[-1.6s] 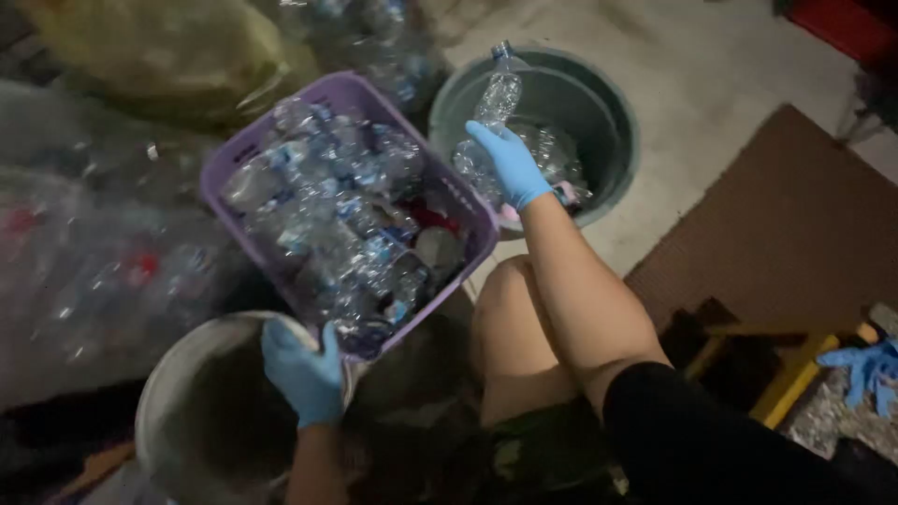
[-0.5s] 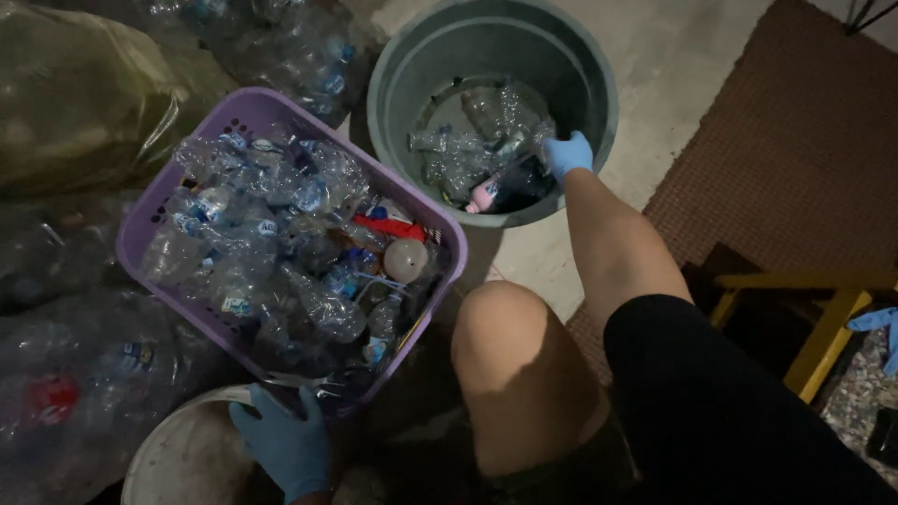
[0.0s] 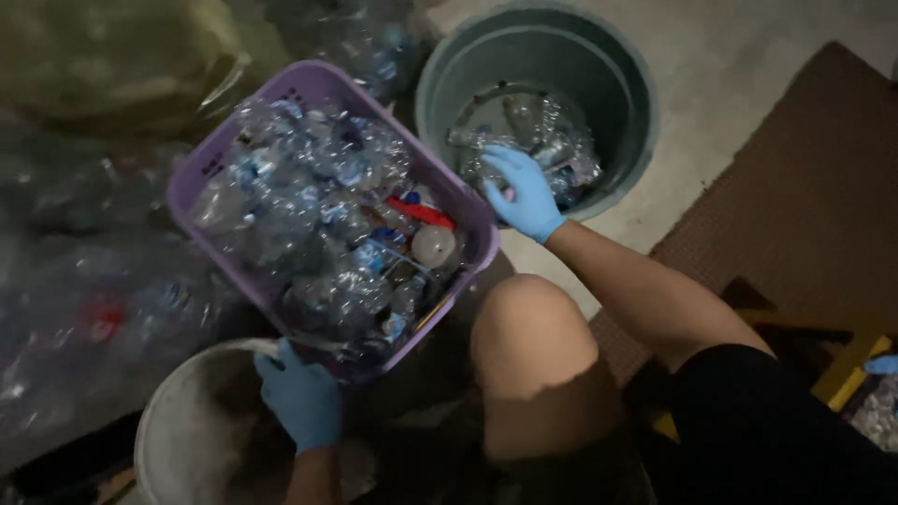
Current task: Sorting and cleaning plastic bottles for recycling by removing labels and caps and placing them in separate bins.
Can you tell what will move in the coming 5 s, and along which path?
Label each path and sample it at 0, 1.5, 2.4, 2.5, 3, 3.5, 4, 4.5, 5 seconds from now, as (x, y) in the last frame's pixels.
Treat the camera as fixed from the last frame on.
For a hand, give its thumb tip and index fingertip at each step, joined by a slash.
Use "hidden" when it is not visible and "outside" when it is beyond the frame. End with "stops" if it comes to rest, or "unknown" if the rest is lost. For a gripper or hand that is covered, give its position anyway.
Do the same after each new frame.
clear plastic water bottle: (379, 157) (365, 129) (243, 355) (237, 371) (239, 406) (242, 429) (230, 414) (234, 414) (216, 422)
blue and white bottle label: hidden (349, 105) (198, 367) (185, 380) (222, 411) (216, 431) (208, 419) (193, 406) (176, 415)
left hand: (310, 361)/(292, 349) (300, 365)/(263, 345) (149, 434)/(164, 364) (150, 435)/(143, 379) (198, 395)/(197, 382) (184, 411)/(196, 403) (241, 405)/(204, 395) (198, 413)/(179, 408) (181, 425)/(160, 411)
right hand: (488, 183)/(481, 156) (375, 124)/(364, 130) (292, 352)/(269, 379) (286, 364)/(266, 397) (270, 474)/(262, 385) (282, 487)/(283, 448) (257, 495)/(256, 381) (351, 368)/(351, 352) (345, 376)/(346, 347)

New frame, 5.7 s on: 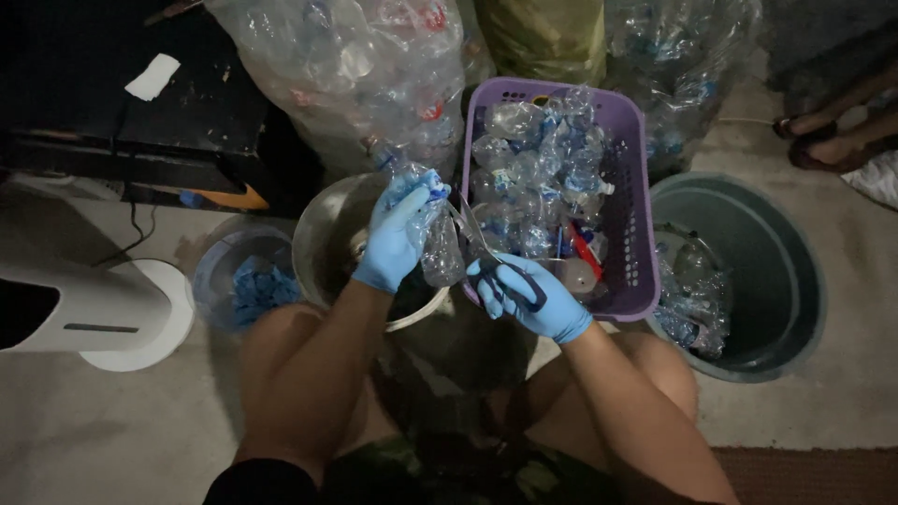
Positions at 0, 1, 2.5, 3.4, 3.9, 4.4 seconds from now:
clear plastic water bottle: (428, 217) (435, 219) (441, 233) (481, 236) (491, 232) (495, 240)
blue and white bottle label: (432, 188) (439, 187) (445, 198) (492, 223) stops
left hand: (426, 191)/(422, 179) (436, 191)/(431, 177) (438, 201)/(437, 174) (505, 247)/(488, 228) (497, 236)/(495, 237) (487, 230)/(487, 233)
right hand: (501, 269)/(475, 267) (490, 272)/(478, 260) (489, 270)/(494, 269) (500, 216)/(487, 221) (499, 225)/(491, 224) (498, 222)/(492, 217)

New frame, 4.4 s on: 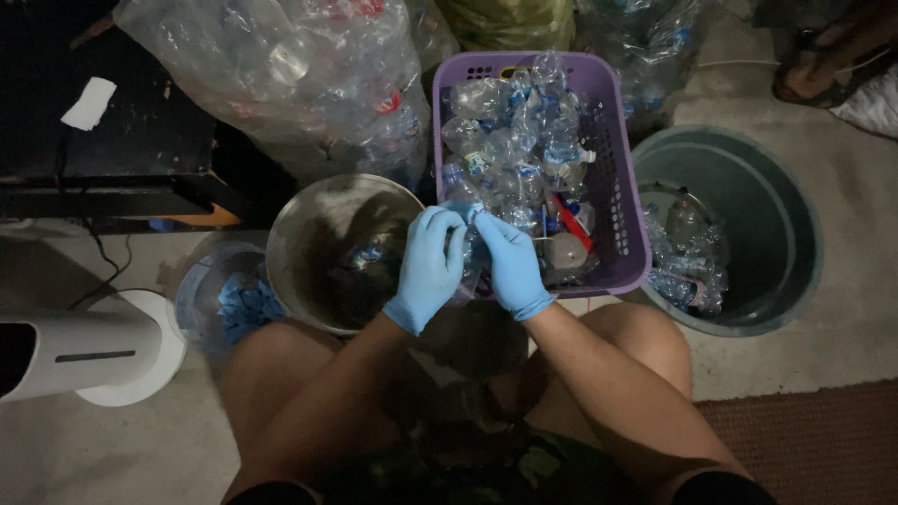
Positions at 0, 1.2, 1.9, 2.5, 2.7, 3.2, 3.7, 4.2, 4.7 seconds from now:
clear plastic water bottle: (470, 231) (473, 246) (474, 228) (467, 215) (468, 217) (475, 220) (474, 231) (445, 249) (434, 276)
blue and white bottle label: (471, 213) (471, 217) (452, 222) (442, 218) (444, 234) (438, 228) (370, 252) (339, 256) hidden
left hand: (460, 223)/(461, 226) (459, 224)/(450, 222) (465, 226)/(450, 192) (461, 222)/(448, 208) (461, 234)/(451, 207) (449, 221)/(444, 213) (382, 247)/(366, 242) (395, 203)/(428, 170) (433, 212)/(439, 203)
right hand: (471, 212)/(465, 206) (486, 214)/(499, 213) (455, 244)/(456, 215) (461, 241)/(489, 176) (453, 264)/(489, 175) (465, 241)/(483, 191) (470, 233)/(490, 187) (455, 250)/(432, 242) (462, 294)/(396, 293)

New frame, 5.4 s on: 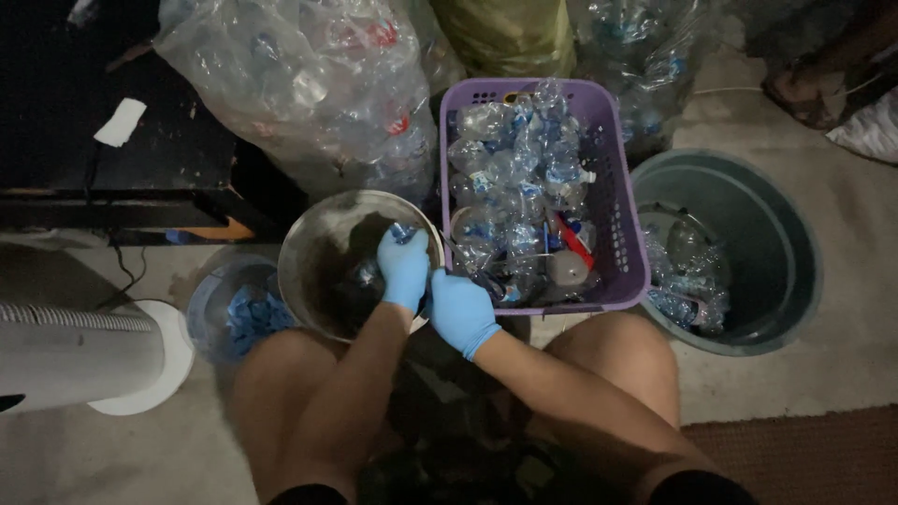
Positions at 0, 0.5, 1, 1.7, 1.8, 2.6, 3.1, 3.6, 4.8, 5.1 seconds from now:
clear plastic water bottle: (424, 274) (428, 249) (420, 271) (424, 276) (427, 274) (647, 176) (736, 244) (667, 261) (667, 249) (667, 249)
clear plastic water bottle: hidden hidden hidden hidden hidden hidden hidden (578, 152) (573, 150) (595, 163)
left hand: (424, 234)/(420, 235) (412, 204)/(418, 191) (409, 202)/(418, 219) (422, 243)/(421, 244) (421, 238)/(420, 238) (482, 272)/(454, 230) (480, 269)/(459, 233) (475, 272)/(454, 238) (479, 278)/(463, 241) (487, 271)/(465, 238)
right hand: (437, 296)/(443, 288) (434, 280)/(433, 267) (419, 285)/(416, 289) (435, 298)/(436, 295) (433, 299)/(437, 294) (661, 194)/(659, 185) (757, 242)/(745, 239) (665, 267)/(664, 268) (558, 172)/(565, 146) (586, 164)/(609, 149)

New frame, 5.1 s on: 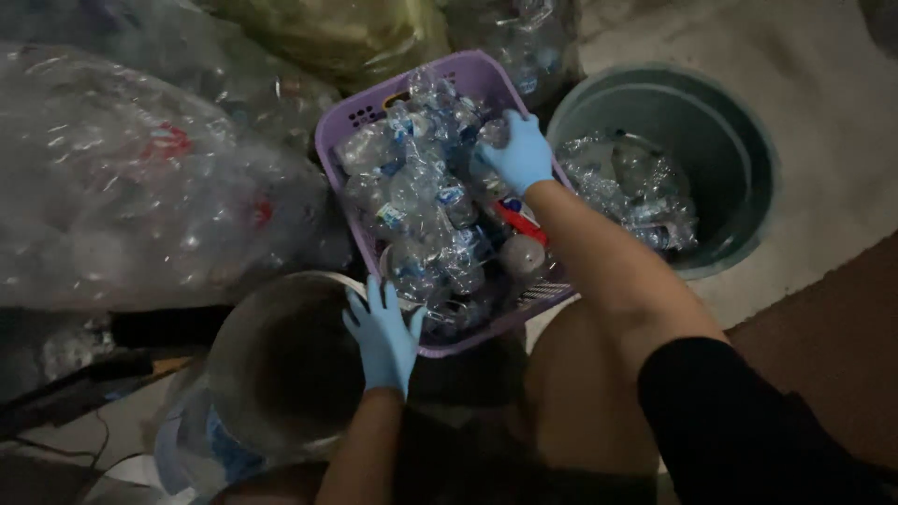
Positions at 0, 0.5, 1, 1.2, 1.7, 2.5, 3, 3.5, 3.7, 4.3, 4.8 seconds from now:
dark-handled scissors: hidden hidden hidden hidden hidden hidden (412, 313) (410, 304) (410, 332) (375, 409) (366, 398)
clear plastic water bottle: (491, 144) (441, 267) (356, 402) (360, 415) (362, 392) (347, 350) (315, 347) (326, 349) (312, 359) (280, 363) (296, 341)
blue and white bottle label: hidden (413, 266) (335, 399) (342, 402) (337, 370) (342, 338) (310, 339) (319, 341) (305, 344) (272, 347) (290, 323)
left hand: (425, 309)/(389, 283) (419, 326)/(373, 291) (337, 373)/(345, 353) (341, 377)/(347, 362) (315, 330)/(330, 323) (342, 344)/(331, 321) (321, 330)/(300, 317) (322, 328)/(315, 319) (297, 339)/(294, 324) (270, 346)/(264, 332) (275, 328)/(284, 310)
right hand: (483, 148)/(502, 121) (447, 260)/(465, 250) (399, 376)/(369, 405) (387, 391)/(369, 425) (390, 433)/(367, 425) (363, 415)/(365, 354) (437, 320)/(437, 305) (436, 317)/(433, 298) (422, 341)/(408, 316) (392, 412)/(368, 406) (373, 416)/(354, 399)

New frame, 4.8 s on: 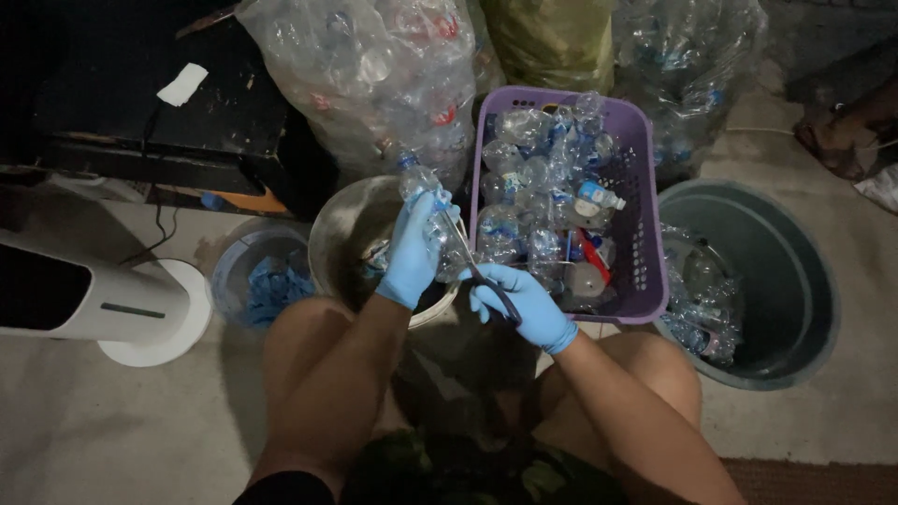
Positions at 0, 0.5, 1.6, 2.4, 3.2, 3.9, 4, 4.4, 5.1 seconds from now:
dark-handled scissors: (476, 274) (481, 267) (509, 288) hidden hidden hidden hidden hidden hidden
clear plastic water bottle: (434, 215) (431, 219) (485, 260) (499, 249) (500, 247) (498, 238) (492, 239) (497, 241) (494, 235)
blue and white bottle label: (435, 201) (429, 202) (490, 244) (504, 234) (483, 235) (480, 231) (473, 231) (475, 234) (465, 236)
left hand: (428, 196)/(434, 191) (418, 191)/(432, 192) (497, 232)/(497, 226) (485, 235)/(486, 235) (475, 229)/(474, 219) (477, 237)/(481, 226) (486, 234)/(481, 228) (483, 235)/(479, 218) (494, 245)/(480, 208)
right hand: (473, 289)/(460, 273) (473, 289)/(465, 269) (497, 231)/(490, 223) (501, 234)/(505, 227) (489, 253)/(506, 214) (494, 253)/(511, 212) (495, 253)/(508, 215) (513, 240)/(517, 215) (483, 269)/(503, 216)

